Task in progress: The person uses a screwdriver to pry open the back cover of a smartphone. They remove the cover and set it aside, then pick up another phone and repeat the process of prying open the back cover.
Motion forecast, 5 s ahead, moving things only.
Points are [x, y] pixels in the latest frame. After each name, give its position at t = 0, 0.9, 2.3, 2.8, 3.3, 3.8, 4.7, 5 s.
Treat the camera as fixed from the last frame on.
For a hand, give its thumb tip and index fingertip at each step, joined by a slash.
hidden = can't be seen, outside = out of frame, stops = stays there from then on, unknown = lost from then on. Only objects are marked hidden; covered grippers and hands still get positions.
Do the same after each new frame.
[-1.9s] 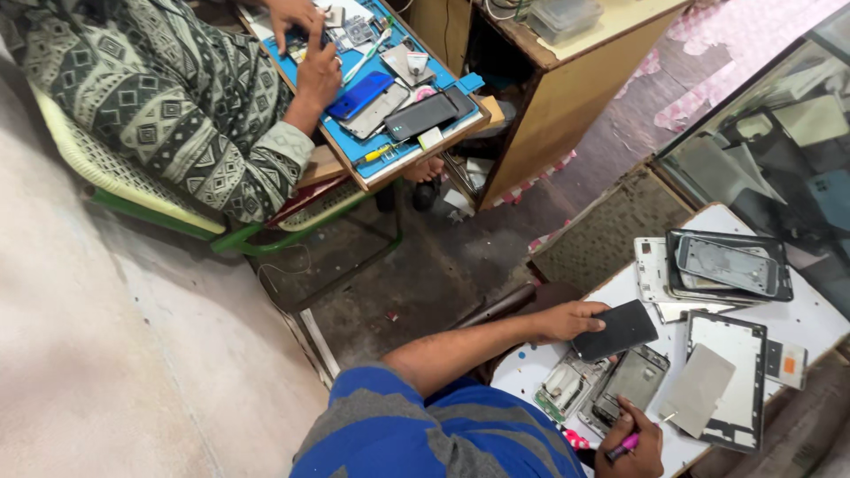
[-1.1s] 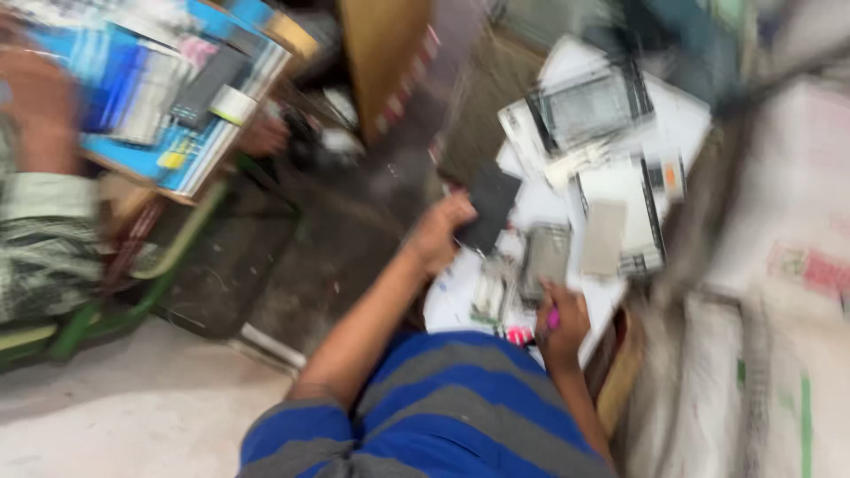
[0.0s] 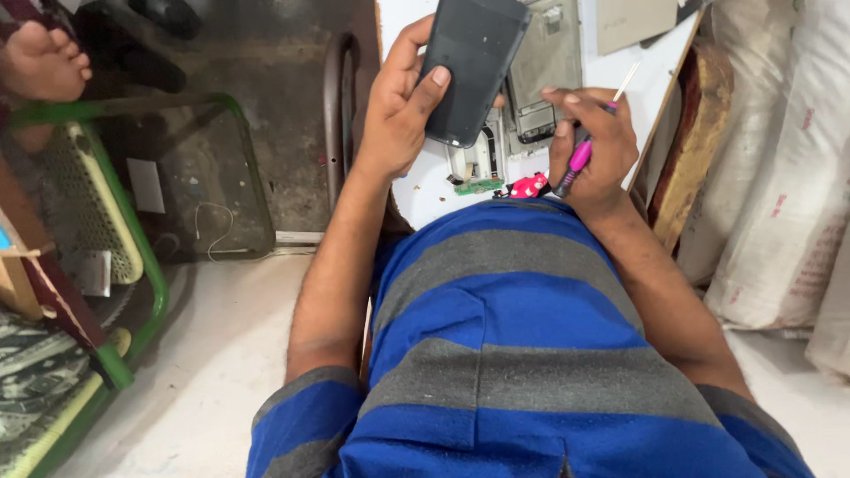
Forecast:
black smartphone panel: [467, 66] [479, 66] [473, 77] [470, 77] [460, 72] [490, 85] [490, 102] [487, 103]
pink-handled screwdriver: [583, 151] [538, 143] [548, 123] [549, 127] [520, 140] [536, 150] [540, 159] [536, 160]
left hand: [444, 69]/[451, 17] [461, 71]/[452, 18] [457, 68]/[457, 38] [458, 69]/[455, 32] [440, 81]/[429, 40] [473, 90]/[473, 51] [473, 106]/[483, 66] [473, 104]/[478, 65]
right hand: [565, 113]/[565, 103] [509, 118]/[518, 94] [522, 88]/[530, 75] [523, 92]/[530, 78] [504, 109]/[508, 96] [513, 120]/[512, 106] [523, 134]/[523, 117] [516, 137]/[517, 119]

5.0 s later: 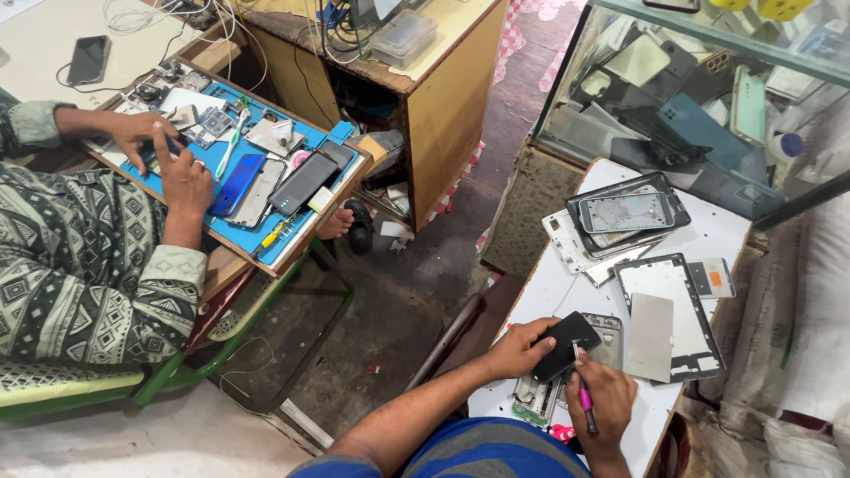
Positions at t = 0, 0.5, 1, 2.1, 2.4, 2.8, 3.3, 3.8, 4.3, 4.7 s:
black smartphone panel: [562, 347] [561, 347] [561, 347] [558, 345] [559, 345] [560, 347] [549, 334] [560, 332] stops
pink-handled screwdriver: [584, 397] [589, 396] [588, 396] [586, 394] [579, 397] [577, 400] [584, 376] [574, 383] [590, 378] [591, 381]
left hand: [553, 342]/[565, 324] [554, 342]/[564, 324] [554, 343]/[563, 328] [553, 343]/[560, 326] [555, 344]/[560, 326] [554, 344]/[560, 325] [541, 332]/[544, 318] [549, 329]/[557, 309] stops
right hand: [575, 376]/[581, 364] [575, 374]/[582, 359] [579, 376]/[587, 361] [577, 375]/[584, 361] [570, 376]/[576, 361] [571, 377]/[577, 360] [575, 359]/[581, 346] [569, 363]/[574, 352] [579, 359]/[587, 349] [580, 363]/[586, 352]

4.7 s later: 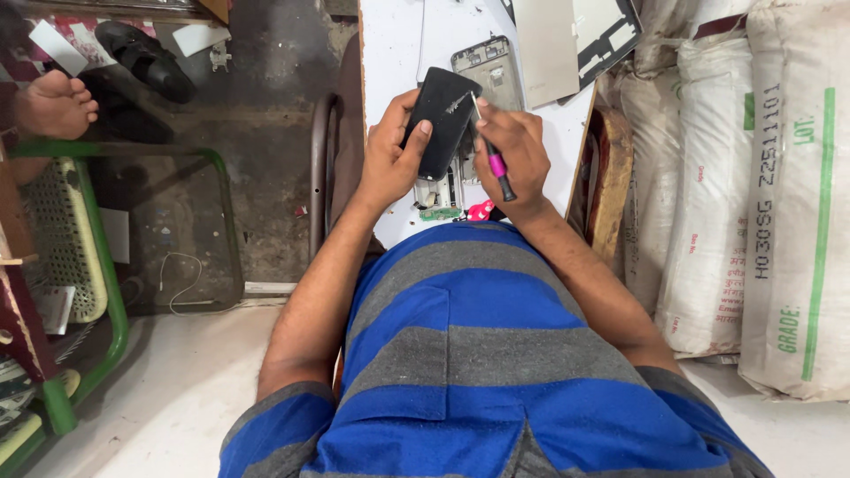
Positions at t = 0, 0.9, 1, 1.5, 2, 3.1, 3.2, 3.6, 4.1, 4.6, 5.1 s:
black smartphone panel: [441, 122] [448, 127] [450, 128] [450, 135] stops
pink-handled screwdriver: [495, 161] [485, 176] [495, 170] [484, 193] [493, 183] [487, 196] [488, 189] [497, 180] [492, 191] [479, 203] [496, 185]
left hand: [427, 121]/[425, 91] [432, 132]/[428, 105] [433, 132]/[430, 105] [439, 138]/[439, 111] [439, 141]/[444, 111] [439, 140]/[442, 107] stops
right hand: [476, 144]/[475, 129] [469, 159]/[465, 146] [473, 150]/[471, 134] [469, 172]/[466, 155] [470, 170]/[469, 149] [467, 173]/[464, 157] [468, 171]/[466, 155] [478, 164]/[475, 147] [471, 176]/[468, 160] [464, 182]/[460, 167] [473, 170]/[471, 151]

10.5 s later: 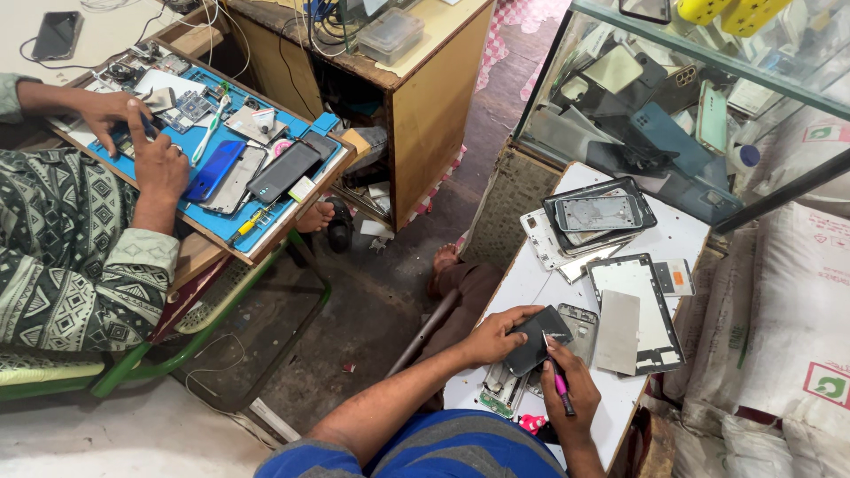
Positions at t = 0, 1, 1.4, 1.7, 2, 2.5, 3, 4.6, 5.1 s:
black smartphone panel: [535, 340] [538, 340] [540, 339] [536, 344] [538, 344] [525, 339] [486, 352] [498, 375] [479, 367]
pink-handled screwdriver: [559, 381] [559, 383] [563, 380] [562, 385] [568, 383] [584, 400] [648, 458] [640, 439] [638, 446]
left hand: [524, 338]/[542, 308] [525, 339]/[544, 308] [528, 339]/[546, 303] [524, 346]/[543, 307] [525, 342]/[545, 311] [504, 331]/[511, 313] [473, 334]/[477, 326] [498, 353]/[502, 345] [471, 350]/[479, 344]
right hand: [546, 363]/[550, 347] [548, 362]/[551, 349] [551, 360]/[555, 344] [552, 364]/[557, 347] [554, 367]/[561, 351] [565, 388]/[572, 365] [630, 418]/[634, 410] [628, 407]/[632, 410] [645, 416]/[639, 422]

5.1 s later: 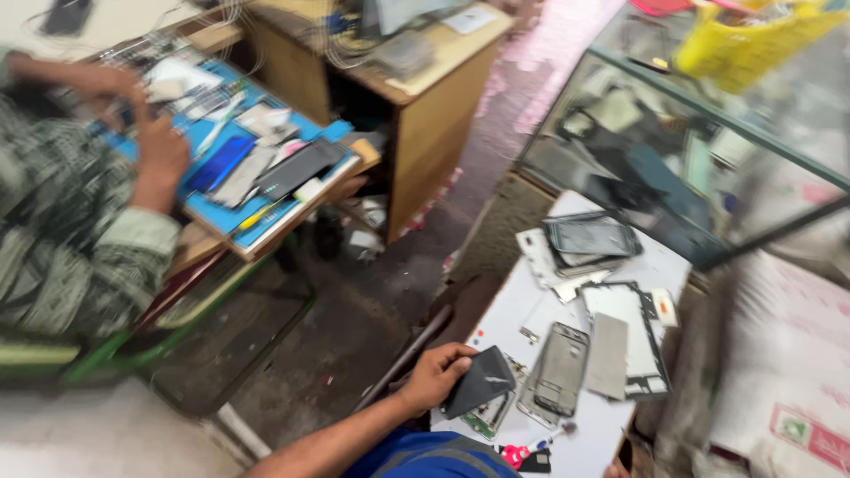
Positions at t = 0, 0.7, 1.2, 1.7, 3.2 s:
black smartphone panel: [478, 381] [492, 381] [501, 384] [507, 379] [541, 384]
pink-handled screwdriver: [623, 476] outside outside outside [623, 454]
left hand: [472, 364]/[480, 359] [486, 366]/[490, 358] [490, 365]/[494, 359] [500, 359]/[503, 354] [538, 366]/[542, 361]
right hand: [633, 446]/[626, 452] [605, 443]/[602, 437] [613, 463]/[623, 453] [611, 458]/[624, 442] [609, 426]/[613, 418]

